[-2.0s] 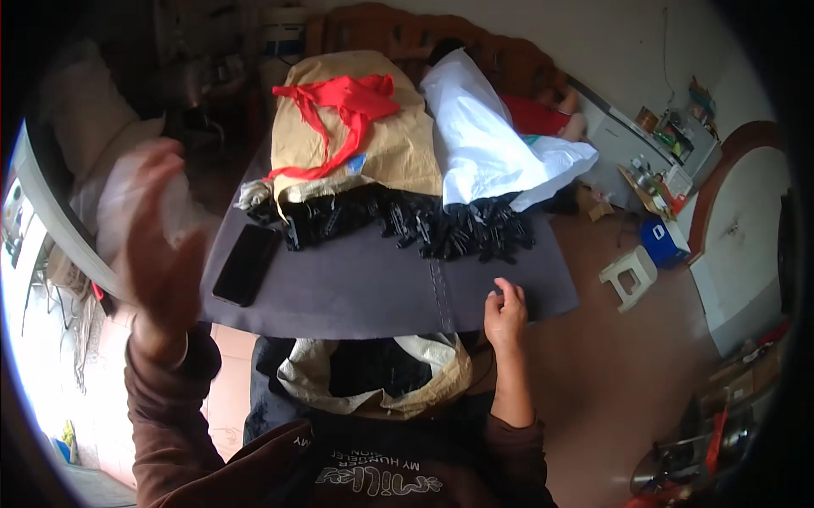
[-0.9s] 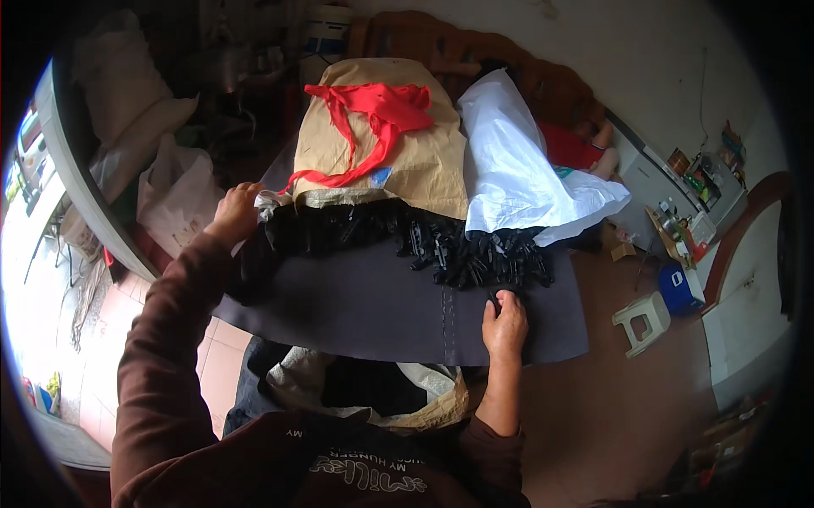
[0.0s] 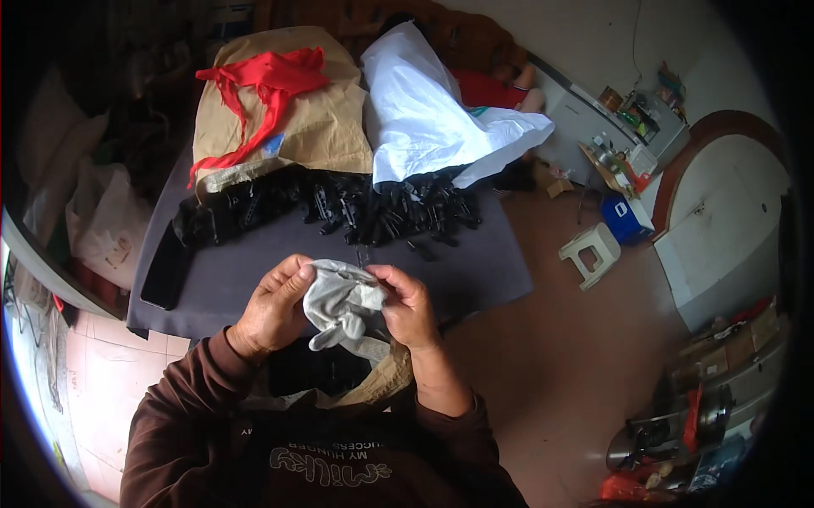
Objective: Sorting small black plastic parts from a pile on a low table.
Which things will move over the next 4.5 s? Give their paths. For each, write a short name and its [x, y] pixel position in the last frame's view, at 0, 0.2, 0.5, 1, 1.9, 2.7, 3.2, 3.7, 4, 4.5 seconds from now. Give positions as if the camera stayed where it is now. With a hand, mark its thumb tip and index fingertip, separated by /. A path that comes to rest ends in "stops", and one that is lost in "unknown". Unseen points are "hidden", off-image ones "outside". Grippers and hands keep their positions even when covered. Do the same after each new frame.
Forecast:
white work glove: [341, 302] [356, 322] [338, 288] [327, 281] [328, 258] [343, 260] [332, 277] [319, 246] [320, 282] [312, 272]
left hand: [305, 267]/[320, 272] [335, 310]/[355, 314] [341, 319]/[355, 311] [327, 275]/[339, 268] [283, 224]/[340, 231] [345, 275]/[361, 257] [354, 299]/[375, 279] [308, 246]/[353, 220] [321, 311]/[339, 279] [330, 272]/[346, 255]
right hand: [365, 287]/[359, 271] [371, 286]/[362, 276] [386, 271]/[385, 258] [324, 323]/[323, 316] [369, 281]/[372, 263] [341, 314]/[343, 302] [333, 345]/[331, 338] [380, 290]/[383, 270] [394, 263]/[390, 266] [319, 319]/[323, 295]

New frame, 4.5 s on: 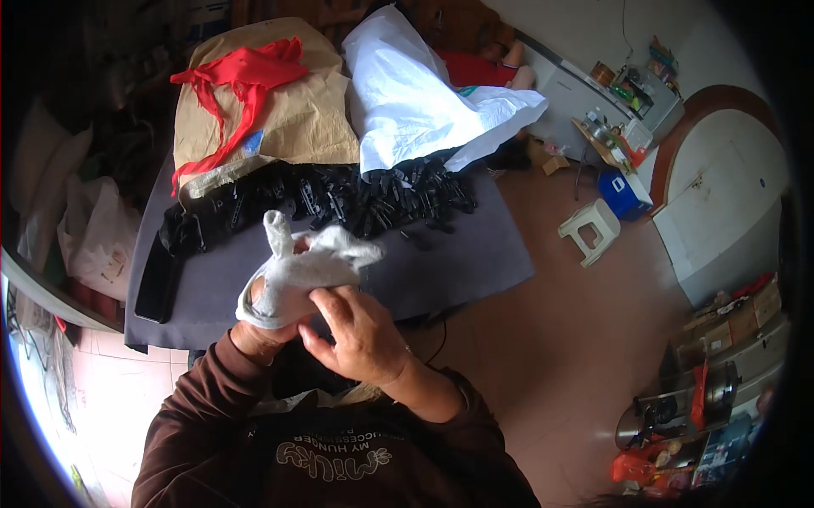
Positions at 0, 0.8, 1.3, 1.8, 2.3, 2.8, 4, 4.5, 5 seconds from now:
white work glove: [303, 272] [302, 314] [330, 308] [315, 279] [322, 306] [351, 347] [325, 250] [344, 281] [226, 305]
left hand: [321, 271]/[337, 252] [323, 329]/[335, 307] [289, 281]/[335, 279] [325, 286]/[345, 269] [339, 336]/[356, 293] [319, 448]/[389, 385] [260, 244]/[335, 200] [301, 287]/[362, 254] [236, 295]/[263, 295]
right hand: [313, 321]/[315, 296] [332, 309]/[328, 285] [389, 253]/[383, 250] [311, 325]/[314, 296] [317, 372]/[315, 366] [330, 410]/[313, 396] [323, 325]/[328, 322] [330, 336]/[327, 342] [303, 359]/[289, 343]

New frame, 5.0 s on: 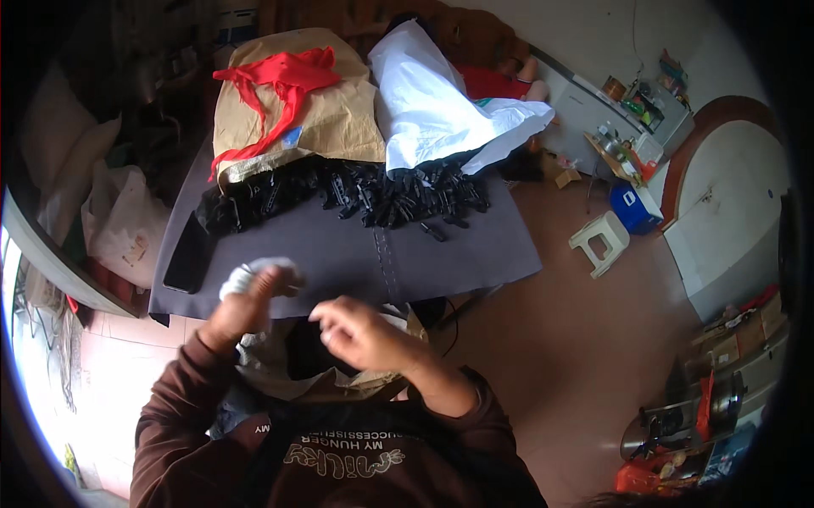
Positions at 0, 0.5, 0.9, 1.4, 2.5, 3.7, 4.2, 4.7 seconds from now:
white work glove: [258, 276] [313, 283] [313, 281] [316, 278] hidden hidden hidden hidden
long black plastic part: hidden hidden hidden hidden hidden [341, 283] [344, 287] [346, 318]
left hand: [270, 266]/[294, 270] [354, 302]/[364, 282] [352, 320]/[365, 282] [357, 306]/[368, 277] [328, 243]/[339, 224] [340, 310]/[344, 277] [338, 310]/[332, 294] [349, 332]/[347, 321]
right hand: [326, 333]/[315, 316] [342, 283]/[341, 272] [327, 287]/[328, 281] [323, 310]/[323, 306] [410, 262]/[414, 234] [349, 290]/[352, 289] [346, 280]/[351, 278] [352, 286]/[358, 296]

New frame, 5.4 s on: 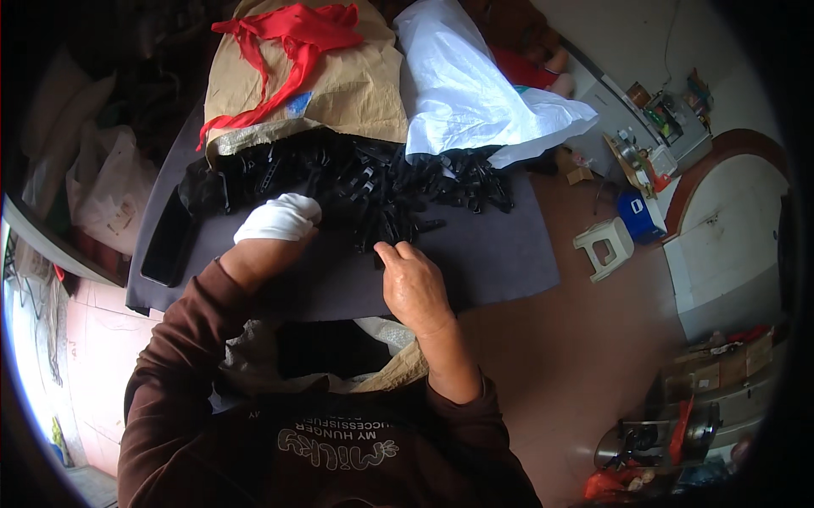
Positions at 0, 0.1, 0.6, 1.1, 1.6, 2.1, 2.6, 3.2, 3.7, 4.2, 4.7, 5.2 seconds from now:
long black plastic part: hidden hidden [301, 240] [353, 278] [351, 312] hidden hidden hidden hidden hidden hidden hidden
long black plastic part: hidden hidden hidden [319, 235] [319, 235] [319, 235] [331, 246] [351, 267] [354, 272] [358, 313] [350, 318] hidden
left hand: [312, 230]/[314, 218] [305, 235]/[310, 223] [293, 243]/[298, 228] [340, 305]/[337, 289] [352, 329]/[347, 323] [314, 241]/[305, 233] [314, 264]/[323, 248] [352, 309]/[341, 303] [346, 298]/[348, 293] [355, 332]/[359, 313] [350, 337]/[348, 322] [375, 266]/[354, 243]
right hand: [387, 259]/[378, 240] [390, 260]/[378, 242] [371, 264]/[374, 254] [354, 289]/[367, 283] [360, 278]/[363, 291] [390, 258]/[394, 245] [381, 270]/[385, 248] [368, 285]/[365, 264] [367, 292]/[363, 276] [369, 284]/[371, 298] [362, 288]/[363, 300] [436, 234]/[442, 213]

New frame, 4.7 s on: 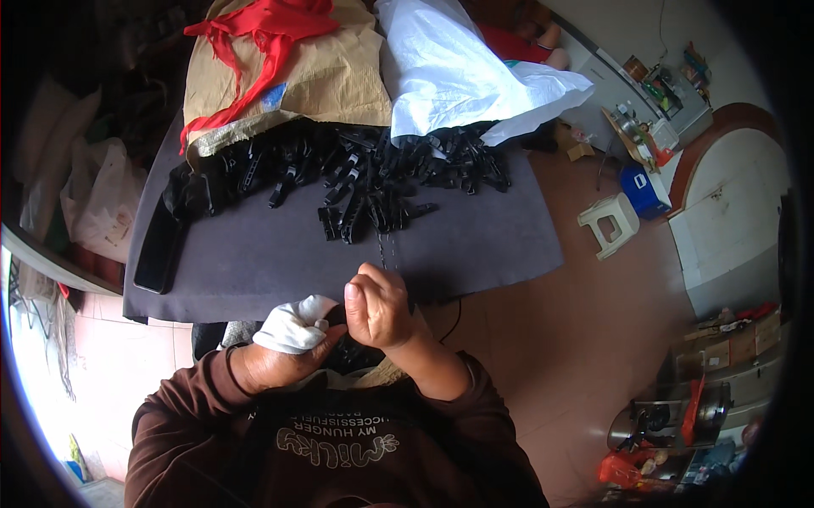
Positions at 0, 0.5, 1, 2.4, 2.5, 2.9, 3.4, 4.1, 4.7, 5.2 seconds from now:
long black plastic part: hidden hidden [337, 221] [329, 324] hidden hidden hidden hidden hidden hidden
small black plastic clip: hidden hidden hidden hidden hidden [397, 211] [354, 268] hidden hidden hidden
long black plastic part: hidden hidden hidden hidden hidden hidden [348, 255] [349, 276] [362, 301] [331, 284]
left hand: [342, 333]/[339, 317] [364, 258]/[341, 235] [312, 238]/[315, 225] [323, 293]/[319, 272] [310, 232]/[321, 211] [340, 196]/[343, 187] [325, 290]/[328, 290] [333, 301]/[330, 291] [363, 320]/[360, 310] [274, 244]/[276, 238]
right hand: [349, 282]/[352, 295] [429, 219]/[434, 197] [411, 239]/[416, 225] [332, 300]/[348, 295] [355, 251]/[365, 234] [407, 218]/[409, 208] [358, 270]/[361, 258] [355, 281]/[364, 267] [376, 270]/[374, 281] [344, 302]/[358, 289]

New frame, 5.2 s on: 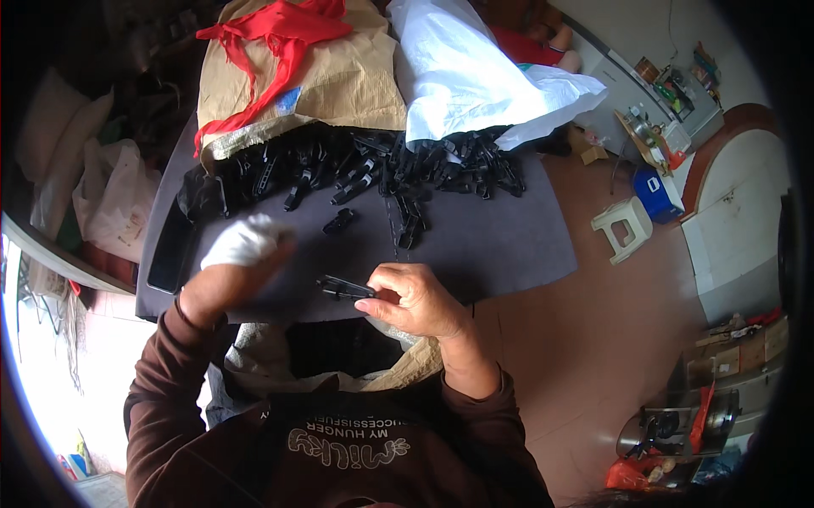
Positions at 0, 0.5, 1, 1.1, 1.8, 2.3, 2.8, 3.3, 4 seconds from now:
small black plastic clip: [340, 222] [344, 224] [348, 239] [341, 250] [345, 256] [345, 288] hidden hidden hidden
long black plastic part: [298, 192] [302, 199] [320, 238] [324, 247] [355, 308] [343, 272] [362, 302] [360, 301] hidden
left hand: [288, 248]/[290, 241] [295, 231]/[288, 224] [270, 253]/[280, 229] [263, 253]/[267, 232] [350, 318]/[367, 301] [342, 305]/[347, 276] [363, 315]/[351, 319] [361, 318]/[360, 308] [333, 216]/[332, 195]
right hand: [358, 306]/[371, 294] [328, 257]/[328, 216] [357, 255]/[360, 246] [358, 256]/[356, 248] [363, 254]/[364, 249] [353, 282]/[358, 279] [380, 262]/[383, 279] [369, 267]/[372, 279] [425, 232]/[420, 217]

